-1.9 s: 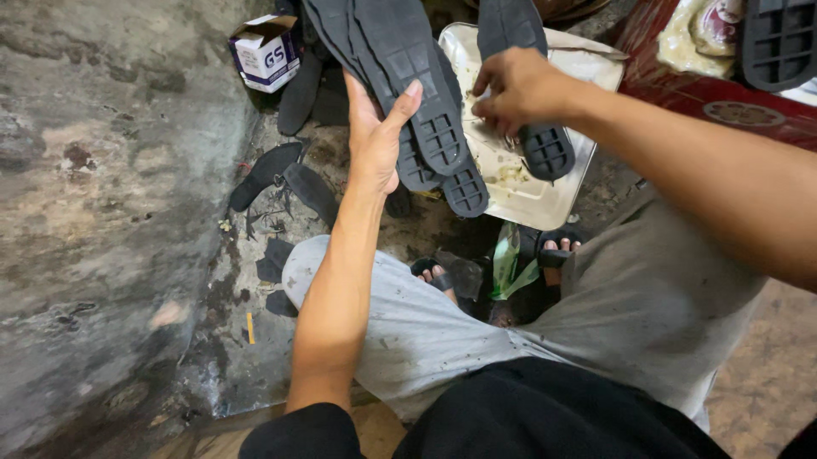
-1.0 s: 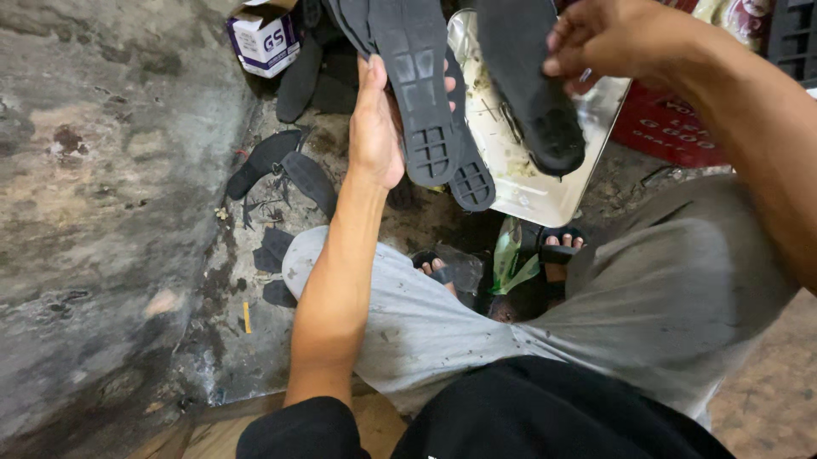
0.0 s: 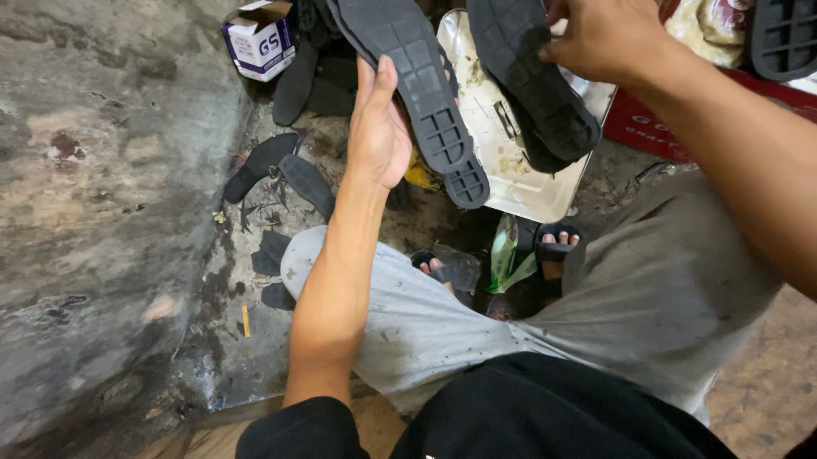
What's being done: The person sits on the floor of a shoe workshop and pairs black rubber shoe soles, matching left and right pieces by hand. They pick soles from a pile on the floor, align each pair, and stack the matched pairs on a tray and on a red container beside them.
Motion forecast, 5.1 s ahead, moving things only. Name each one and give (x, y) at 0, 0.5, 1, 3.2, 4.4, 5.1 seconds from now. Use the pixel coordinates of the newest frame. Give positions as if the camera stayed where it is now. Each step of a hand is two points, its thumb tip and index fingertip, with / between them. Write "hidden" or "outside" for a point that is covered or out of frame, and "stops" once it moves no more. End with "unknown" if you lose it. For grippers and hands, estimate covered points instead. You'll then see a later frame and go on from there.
bunch of black rubber soles: (408, 66) (415, 71) (415, 73) (408, 63) (436, 117) (436, 117)
black rubber sole: hidden hidden hidden hidden (374, 141) (323, 86)
left hand: (386, 60)/(397, 31) (408, 69)/(392, 29) (419, 76)/(400, 34) (381, 60)/(389, 16) (402, 165)/(362, 154) (310, 55)/(307, 44)
right hand: (542, 50)/(550, 24) (469, 63)/(465, 81) (461, 85)/(460, 72) (554, 28)/outside (555, 32)/outside (414, 38)/(396, 24)

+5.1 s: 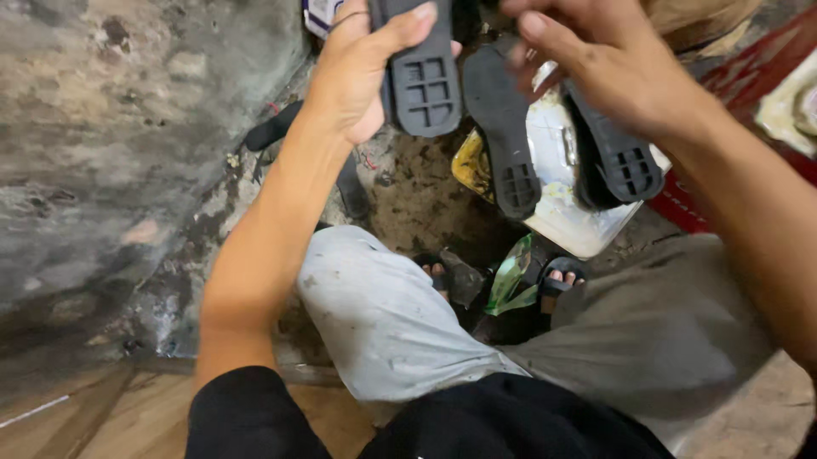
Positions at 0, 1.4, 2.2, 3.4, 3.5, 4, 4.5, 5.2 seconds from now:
black rubber sole: (419, 54) (385, 50) hidden hidden hidden hidden hidden hidden
black rubber sole: hidden hidden hidden (328, 109) (329, 92) outside (450, 0) (467, 37)
black rubber sole: hidden hidden hidden (349, 146) (338, 140) (398, 100) (345, 78) (389, 27)
left hand: (421, 17)/(417, 7) (355, 9)/outside (435, 102)/(442, 85) (317, 116)/(323, 111) (306, 94)/(320, 99) (390, 119)/(405, 21) (329, 57)/outside outside
right hand: (535, 33)/(515, 15) (547, 114)/(552, 83) (537, 144)/(531, 89) (554, 86)/(543, 37) (517, 90)/(503, 40) (489, 74)/(471, 46) (483, 84)/(459, 42) (465, 70)/(454, 27)

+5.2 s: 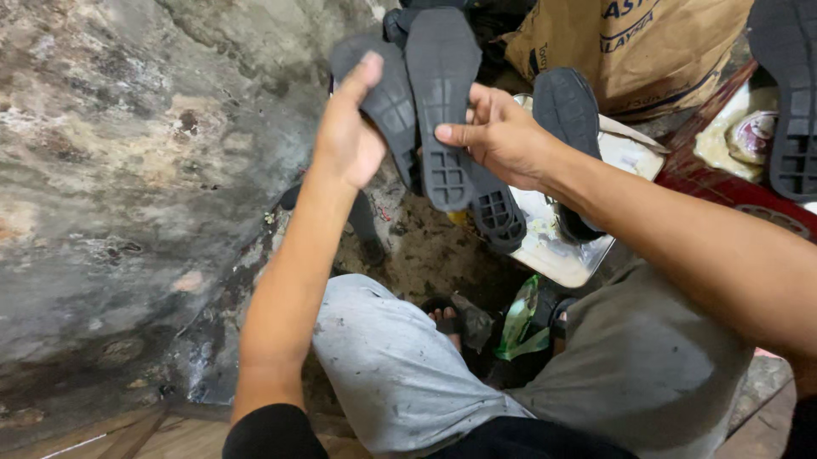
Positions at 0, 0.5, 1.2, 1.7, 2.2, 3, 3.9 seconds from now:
black rubber sole: (443, 105) (456, 100) (479, 101) (788, 107) stops
black rubber sole: (386, 102) (386, 97) (397, 111) (427, 110) (430, 105) (567, 106) (570, 116)
left hand: (377, 74)/(391, 68) (403, 107)/(400, 82) (399, 101)/(397, 81) (405, 98)/(433, 94) (413, 101)/(437, 88) (437, 131)/(434, 93) (437, 101)/(441, 97)
right hand: (440, 128)/(431, 98) (454, 120)/(435, 93) (488, 89)/(480, 84) unknown

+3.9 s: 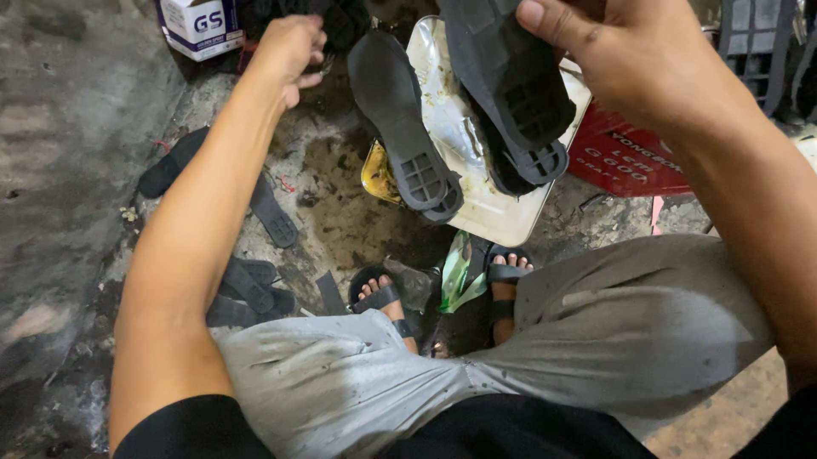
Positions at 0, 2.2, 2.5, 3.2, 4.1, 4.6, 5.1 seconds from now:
stack of black rubber soles: (513, 143) (513, 143) (513, 143) (513, 143) (521, 88) (534, 91) (584, 74)
black rubber sole: hidden (482, 41) (484, 57) (450, 42) (390, 42) (412, 45) outside
black rubber sole: hidden outside (687, 13) (515, 47) (455, 49) (480, 51) outside
left hand: (318, 31)/(323, 25) (468, 45)/(481, 15) (470, 40)/(488, 19) (501, 25)/outside (422, 16)/outside (443, 12)/outside outside

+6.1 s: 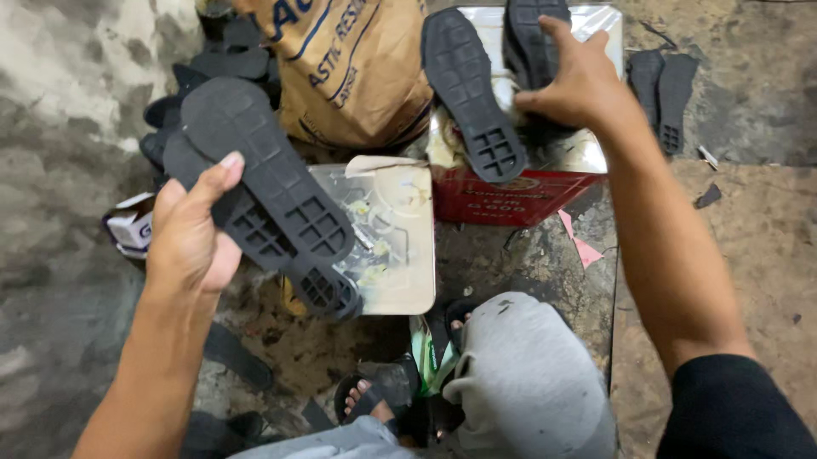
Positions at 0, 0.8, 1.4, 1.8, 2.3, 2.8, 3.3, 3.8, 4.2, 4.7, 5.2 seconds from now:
black rubber sole: (230, 204) (238, 212) (244, 218) (251, 207) (277, 211) (332, 209) (368, 245) stops
black rubber sole: (268, 166) (337, 185) (375, 196) (359, 204) (361, 240) hidden hidden hidden hidden hidden hidden
black rubber sole: (239, 357) (239, 357) (239, 357) (239, 357) (239, 357) (239, 357) (222, 341) (218, 416) (215, 399) (225, 199) (266, 196)
black rubber sole: hidden hidden hidden hidden hidden hidden (218, 428) (218, 428) (209, 362) (186, 188) (223, 194)
right hand: (518, 96)/(550, 15) (352, 186)/(348, 169) (373, 193)/(357, 164) (375, 209)/(364, 176) (310, 202)/(300, 183) (398, 228)/(379, 192) (392, 233)/(372, 200) (349, 231)/(327, 205) (331, 235)/(304, 210) (227, 195)/(213, 204) (269, 182)/(264, 198)

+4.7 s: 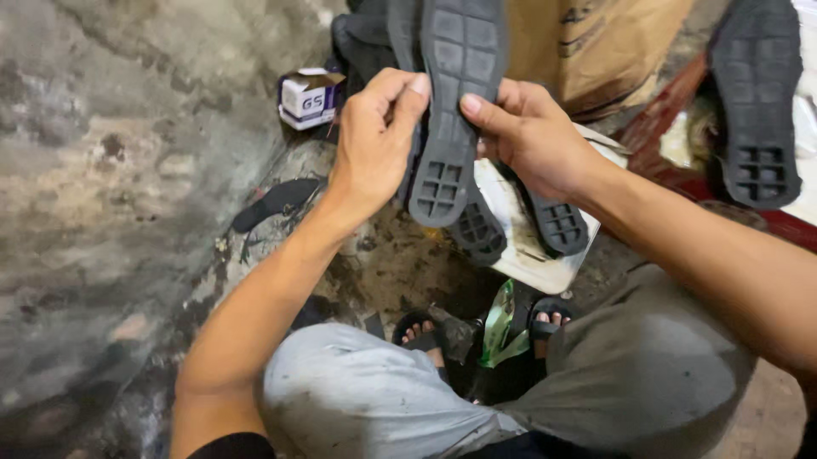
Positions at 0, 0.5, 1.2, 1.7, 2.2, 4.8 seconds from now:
black rubber sole: (453, 102) (498, 117) (493, 122) (564, 123) (763, 136) hidden
black rubber sole: (406, 77) (430, 97) (430, 119) (442, 114) (462, 117) hidden
left hand: (423, 90)/(422, 93) (452, 112)/(458, 91) (448, 125)/(422, 61) (439, 122)/(430, 88) (453, 121)/(442, 77) (290, 282)/(276, 305)
right hand: (471, 99)/(446, 102) (499, 103)/(482, 117) (492, 110)/(478, 119) (563, 93)/(553, 88) (744, 77)/(769, 77) unknown

